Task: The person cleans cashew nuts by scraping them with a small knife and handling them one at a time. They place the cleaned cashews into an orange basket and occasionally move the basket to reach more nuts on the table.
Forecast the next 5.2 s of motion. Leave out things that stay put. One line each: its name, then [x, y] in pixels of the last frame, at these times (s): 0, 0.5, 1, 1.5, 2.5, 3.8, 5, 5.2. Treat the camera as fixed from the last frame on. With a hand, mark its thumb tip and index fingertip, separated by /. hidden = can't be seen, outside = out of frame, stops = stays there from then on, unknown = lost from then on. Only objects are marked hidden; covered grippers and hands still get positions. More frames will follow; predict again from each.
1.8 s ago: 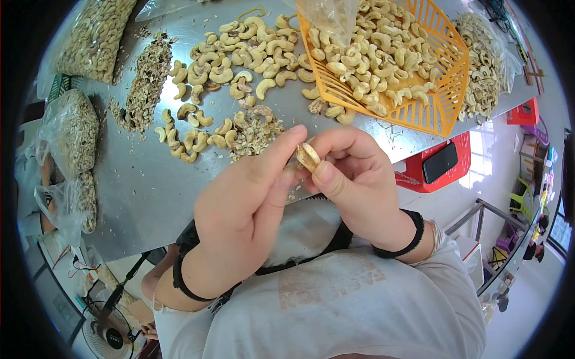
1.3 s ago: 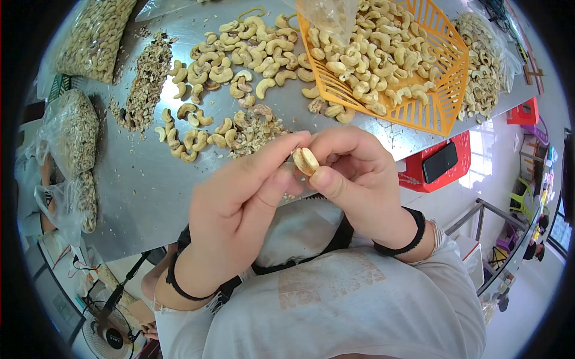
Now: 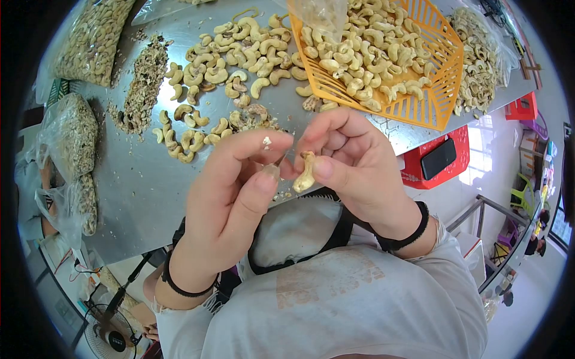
small knife with wooden handle: [273, 168] [289, 180] [278, 169] [286, 179] [288, 175] [251, 80] [276, 168] [274, 179]
cashew nut: [305, 172] [309, 179] [297, 177] [303, 172] [302, 172] [379, 102] hidden hidden
left hand: [272, 179]/[282, 145] [284, 188]/[300, 140] [270, 173]/[285, 131] [282, 190]/[296, 142] [280, 190]/[295, 145] [254, 95]/[244, 76] [270, 174]/[268, 131] [268, 192]/[263, 128]
right hand: [316, 159]/[309, 141] [321, 161]/[309, 149] [306, 176]/[301, 153] [317, 176]/[313, 154] [314, 179]/[317, 162] [390, 111]/[396, 93] [290, 188]/[285, 137] [300, 188]/[289, 135]

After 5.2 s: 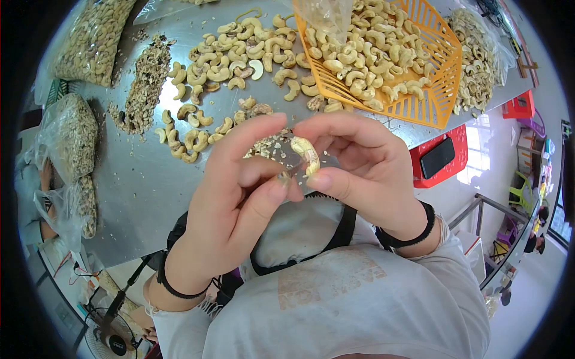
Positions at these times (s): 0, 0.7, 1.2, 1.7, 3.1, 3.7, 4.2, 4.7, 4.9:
small knife with wooden handle: [286, 176] [276, 180] [278, 192] [286, 196] [292, 197] [278, 185] [282, 199] [279, 191] [278, 186]
cashew nut: [308, 155] [309, 167] [310, 175] [312, 181] [309, 187] [309, 167] [306, 184] [303, 181] [302, 176]
left hand: [280, 188]/[275, 125] [276, 193]/[283, 135] [282, 205]/[300, 149] [286, 207]/[302, 156] [286, 205]/[307, 161] [280, 198]/[293, 140] [281, 213]/[296, 153] [276, 192]/[295, 152] [281, 202]/[286, 143]

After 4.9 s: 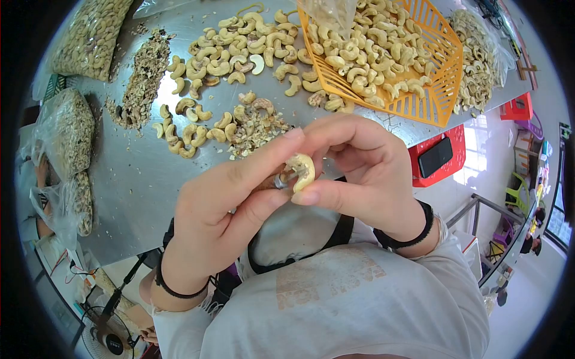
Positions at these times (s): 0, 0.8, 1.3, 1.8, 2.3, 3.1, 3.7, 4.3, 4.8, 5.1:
small knife with wooden handle: [280, 181] [278, 183] [277, 184] [276, 175] [276, 166] [272, 154] [260, 151] [278, 168] [280, 175] [288, 169]
cashew nut: [305, 171] [306, 197] [306, 175] [305, 166] [299, 150] [299, 137] [292, 149] [303, 157] [305, 169] [306, 168]
left hand: [282, 198]/[289, 137] [275, 214]/[304, 173] [279, 199]/[291, 146] [280, 182]/[296, 144] [278, 177]/[276, 124] [273, 165]/[278, 119] [278, 157]/[279, 129] [273, 179]/[289, 124] [278, 187]/[296, 130] [277, 179]/[300, 134]
right hand: [305, 197]/[305, 152] [302, 218]/[306, 177] [303, 202]/[305, 157] [298, 193]/[306, 146] [310, 170]/[295, 133] [330, 124]/[289, 127] [308, 141]/[293, 142] [319, 144]/[299, 157] [319, 157]/[301, 161] [317, 154]/[299, 158]

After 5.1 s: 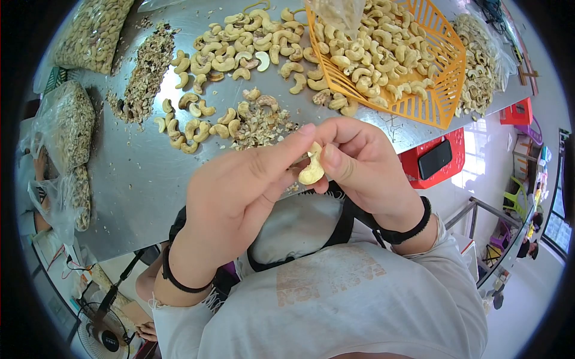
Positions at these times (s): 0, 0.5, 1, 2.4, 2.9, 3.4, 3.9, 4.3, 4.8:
small knife with wooden handle: [295, 165] [288, 162] [196, 121] [243, 181] [275, 172] [280, 181] [276, 180] [274, 170] [286, 188]
cashew nut: [314, 165] [310, 163] [426, 62] hidden hidden hidden hidden hidden hidden
cashew nut: hidden hidden hidden [289, 161] [298, 153] [305, 158] [303, 162] [296, 157] [307, 164]
left hand: [283, 176]/[309, 131] [280, 174]/[298, 133] [193, 132]/[208, 104] [283, 184]/[273, 166] [270, 177]/[269, 135] [280, 194]/[293, 152] [274, 186]/[277, 132] [275, 185]/[283, 132] [290, 199]/[287, 126]
right hand: [325, 151]/[307, 155] [324, 149]/[306, 157] [436, 74]/[430, 56] [295, 166]/[271, 144] [311, 149]/[298, 135] [316, 159]/[304, 138] [316, 156]/[300, 136] [307, 165]/[294, 137] [304, 200]/[297, 147]

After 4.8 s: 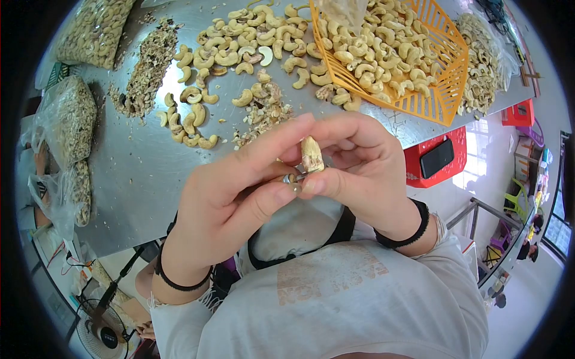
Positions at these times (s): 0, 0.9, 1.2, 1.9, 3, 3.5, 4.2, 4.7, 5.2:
small knife with wooden handle: [289, 180] [285, 186] [282, 183] [284, 196] [281, 161] [291, 168] stops
cashew nut: [311, 155] [307, 168] [307, 175] [306, 178] [310, 144] [308, 147] [314, 139] [314, 141] [309, 151]
left hand: [293, 191]/[290, 117] [291, 198]/[291, 119] [286, 200]/[299, 137] [286, 209]/[294, 146] [275, 175]/[287, 129] [286, 183]/[295, 123] [289, 176]/[309, 130] [286, 173]/[294, 123] [280, 170]/[301, 129]
right hand: [307, 191]/[301, 137] [304, 198]/[303, 155] [296, 206]/[305, 168] [295, 211]/[298, 161] [320, 157]/[298, 130] [328, 150]/[298, 132] [325, 160]/[308, 127] [329, 153]/[303, 131] [319, 164]/[304, 138]

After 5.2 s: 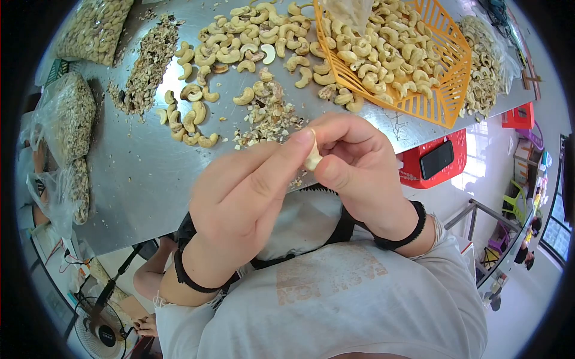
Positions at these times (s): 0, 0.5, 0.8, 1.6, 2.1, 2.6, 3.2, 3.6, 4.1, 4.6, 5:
small knife with wooden handle: [292, 168] [290, 172] [291, 170] [291, 165] [284, 156] [290, 157] [261, 154] [266, 151] [282, 163] [280, 157] [278, 158]
cashew nut: [313, 153] [315, 157] [314, 167] [313, 157] [313, 154] [312, 144] [298, 148] [302, 148] [308, 149] [308, 145] [303, 145]
left hand: [283, 171]/[306, 130] [289, 185]/[299, 132] [284, 181]/[308, 138] [284, 175]/[301, 124] [281, 175]/[294, 130] [282, 173]/[295, 123] [275, 165]/[284, 136] [272, 160]/[286, 136] [282, 172]/[290, 126] [285, 170]/[293, 125] [279, 169]/[288, 132]
right hand: [323, 166]/[308, 139] [331, 172]/[310, 145] [322, 180]/[308, 152] [341, 157]/[303, 142] [338, 151]/[297, 144] [330, 138]/[302, 145] [305, 161]/[306, 130] [309, 163]/[314, 136] [323, 147]/[310, 121] [324, 143]/[302, 115] [307, 167]/[298, 121]

